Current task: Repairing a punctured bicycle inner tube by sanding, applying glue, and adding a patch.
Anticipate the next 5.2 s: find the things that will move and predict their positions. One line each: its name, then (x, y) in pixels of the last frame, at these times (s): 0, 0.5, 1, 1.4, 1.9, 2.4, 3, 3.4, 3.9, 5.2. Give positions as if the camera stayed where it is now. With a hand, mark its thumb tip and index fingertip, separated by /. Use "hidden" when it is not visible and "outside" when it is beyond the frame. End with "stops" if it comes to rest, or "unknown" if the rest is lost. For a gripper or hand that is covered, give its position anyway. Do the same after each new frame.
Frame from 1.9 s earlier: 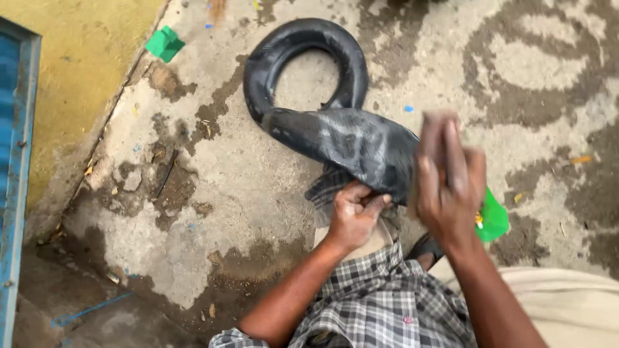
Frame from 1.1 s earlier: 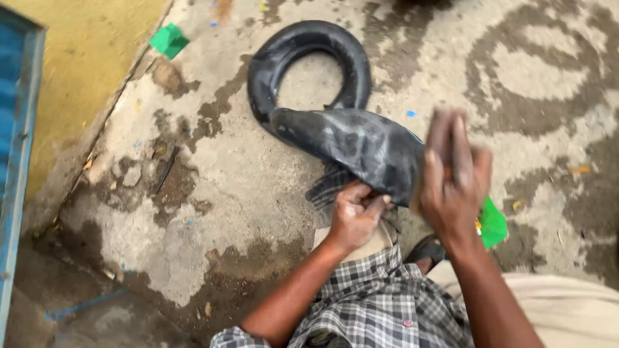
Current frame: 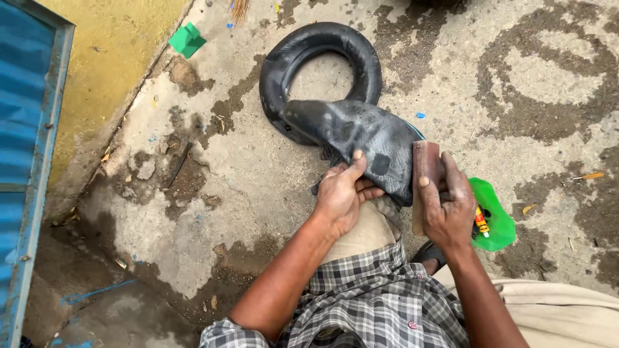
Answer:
black inner tube with blue stripe: (360, 140) (377, 147) (361, 148) (373, 149) (357, 150) (356, 148) (367, 148) (357, 149) (360, 149) (371, 142)
brown and orange sanding block: (426, 176) (391, 198) (414, 176) (405, 156) (432, 120) (415, 173) (426, 172) (416, 131) (419, 168) (399, 196)
left hand: (361, 156)/(373, 161) (354, 166)/(384, 170) (352, 169)/(365, 163) (371, 171)/(384, 165) (364, 170)/(375, 163) (368, 172)/(382, 182) (362, 163)/(369, 157) (370, 169)/(380, 166) (371, 169)/(377, 164) (361, 164)/(371, 166)
right hand: (422, 182)/(442, 157) (387, 210)/(404, 176) (415, 178)/(425, 152) (396, 166)/(412, 131) (419, 136)/(441, 102) (405, 178)/(409, 145) (419, 178)/(442, 148) (401, 137)/(423, 102) (405, 173)/(413, 139) (394, 200)/(415, 167)

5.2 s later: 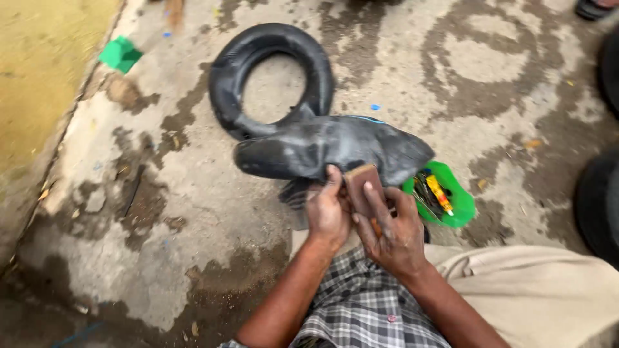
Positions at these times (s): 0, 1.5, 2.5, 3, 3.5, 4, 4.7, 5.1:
black inner tube with blue stripe: (335, 149) (328, 164) (339, 149) (340, 149) (333, 152) (333, 163) (332, 153) (330, 159)
brown and orange sanding block: (367, 196) (388, 120) (377, 190) (383, 175) (381, 139) (398, 149) (372, 143) (384, 133)
left hand: (328, 171)/(339, 172) (331, 175)/(345, 173) (337, 164)/(353, 158) (351, 169)/(361, 161) (350, 173)/(361, 162) (345, 174)/(360, 165) (351, 172)/(363, 164) (351, 175)/(365, 166)
right hand: (362, 201)/(376, 166) (382, 131)/(395, 102) (371, 209)/(384, 175) (377, 190)/(388, 159) (382, 159)/(384, 131) (389, 162)/(393, 136) (377, 168)/(374, 139) (375, 153)/(381, 122)

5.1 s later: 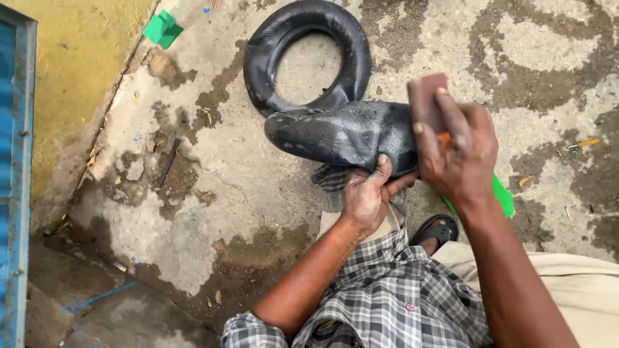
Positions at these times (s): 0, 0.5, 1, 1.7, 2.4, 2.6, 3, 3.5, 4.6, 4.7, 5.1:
black inner tube with blue stripe: (363, 135) (377, 126) (370, 122) (369, 131) (370, 130) (365, 135) (361, 130) (370, 134) (376, 136) (391, 140) (383, 133)
brown and orange sanding block: (429, 114) (421, 169) (413, 141) (410, 178) (414, 183) (450, 122) (432, 108) (453, 135) (479, 80) (551, 109) (566, 174)
left hand: (384, 156)/(400, 148) (384, 155)/(397, 154) (383, 150)/(396, 155) (376, 148)/(388, 146) (375, 146)/(389, 144) (373, 148)/(390, 150) (378, 149)/(396, 156) (372, 151)/(387, 149) (367, 148)/(383, 150) (369, 152)/(385, 151) (341, 150)/(355, 145)
right hand: (415, 135)/(429, 101) (420, 167)/(423, 134) (403, 161)/(420, 123) (401, 183)/(419, 148) (412, 185)/(433, 151) (431, 143)/(455, 110) (421, 125)/(444, 91) (429, 147)/(458, 116) (467, 90)/(490, 62) (548, 103)/(573, 83) (556, 183)/(577, 179)

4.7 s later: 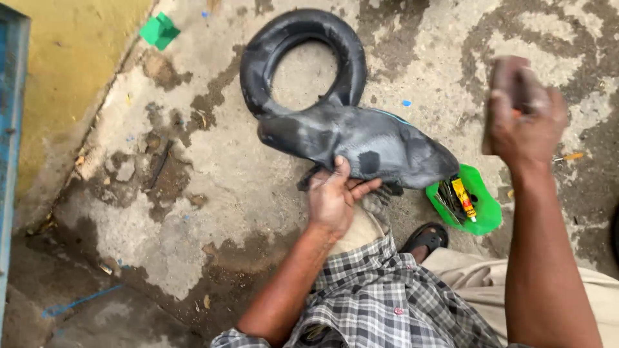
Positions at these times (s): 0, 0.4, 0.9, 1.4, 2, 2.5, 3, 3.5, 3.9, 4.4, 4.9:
black inner tube with blue stripe: (358, 144) (367, 127) (348, 135) (326, 139) (323, 143) (329, 137) (331, 138) (364, 95) (357, 110) (299, 141) (299, 141)
brown and orange sanding block: (503, 100) (534, 158) (496, 141) stops
yellow glue tube: (463, 198) (463, 198) (463, 171) (515, 152) (456, 182) (455, 188) (448, 185) (506, 163) (492, 183) (441, 198) (404, 189)
small white glue cap: (474, 219) (474, 219) (479, 194) (486, 163) hidden hidden hidden hidden hidden (397, 234) (353, 203)
small black cylindrical piece: hidden hidden hidden hidden hidden hidden hidden hidden (439, 190) (380, 229) (336, 219)
left hand: (338, 158)/(354, 156) (313, 159)/(326, 153) (291, 169)/(305, 161) (277, 172)/(287, 162) (273, 175)/(286, 169) (278, 169)/(295, 166) (279, 170)/(290, 164) (310, 148)/(326, 148) (332, 157)/(355, 163) (391, 233)/(400, 223) (367, 217)/(360, 201)
right hand: (500, 94)/(520, 73) (527, 167)/(546, 161) (461, 186)/(474, 171) (514, 160)/(507, 153) (465, 185)/(466, 193) (463, 188)/(465, 196) (459, 193)/(461, 189) (487, 178)/(491, 176) (453, 196)/(463, 177) (453, 196)/(443, 169) (422, 188)/(440, 147)

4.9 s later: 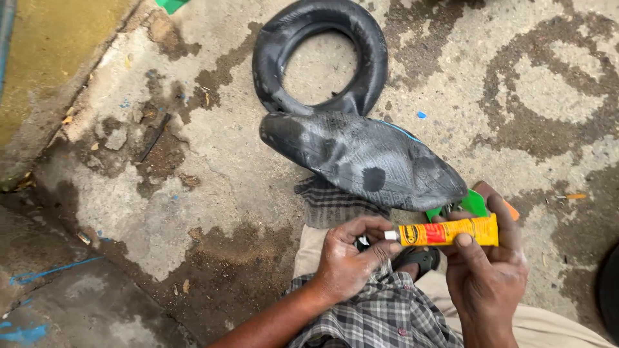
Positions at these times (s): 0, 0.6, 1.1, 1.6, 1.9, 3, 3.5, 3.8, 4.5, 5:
yellow glue tube: (447, 233) (445, 224) (439, 212) (433, 198) (431, 190) (442, 176) (435, 176) (433, 177) (426, 177) (447, 176)
small white glue cap: (391, 235) (387, 229) (381, 221) (378, 207) (379, 200) (365, 191) (365, 190) (363, 189) (362, 188) (371, 193)
left hand: (396, 248)/(393, 231) (388, 248)/(383, 220) (381, 235)/(376, 207) (379, 225)/(376, 192) (377, 214)/(374, 183) (366, 190)/(362, 179) (366, 189)/(362, 179) (365, 189)/(362, 179) (365, 189)/(361, 180) (370, 191)/(372, 184)
right hand: (465, 237)/(493, 198) (471, 230)/(487, 196) (464, 218)/(478, 185) (460, 201)/(470, 171) (459, 191)/(465, 164) (465, 176)/(489, 150) (449, 177)/(480, 149) (447, 175)/(479, 150) (433, 174)/(466, 144) (473, 173)/(492, 141)

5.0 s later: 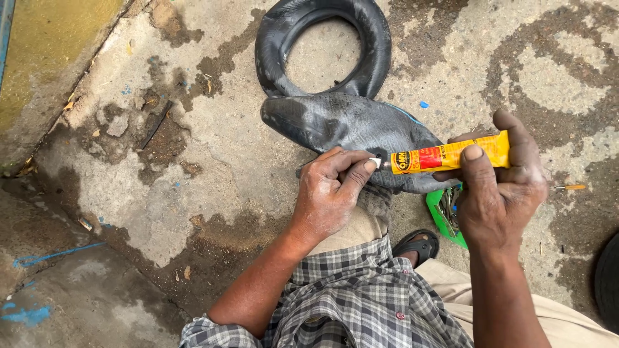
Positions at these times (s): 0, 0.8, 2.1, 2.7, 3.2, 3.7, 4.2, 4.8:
yellow glue tube: (448, 157) (497, 156) (444, 166) (470, 218) stops
small white glue cap: (375, 162) (410, 156) (391, 166) (437, 197) (475, 223) stops
left hand: (373, 165)/(374, 160) (406, 163)/(405, 149) (398, 179)/(399, 145) (326, 162)/(341, 168) (340, 167)/(349, 181) (341, 169)/(347, 189) (343, 170)/(347, 187) (347, 170)/(352, 182)
right hand: (476, 147)/(496, 116) (543, 159)/(568, 125) (490, 164)/(500, 137) (515, 193)/(529, 173) (378, 205)/(385, 171) (367, 201)/(377, 163) (368, 199)/(377, 164) (365, 203)/(372, 166)

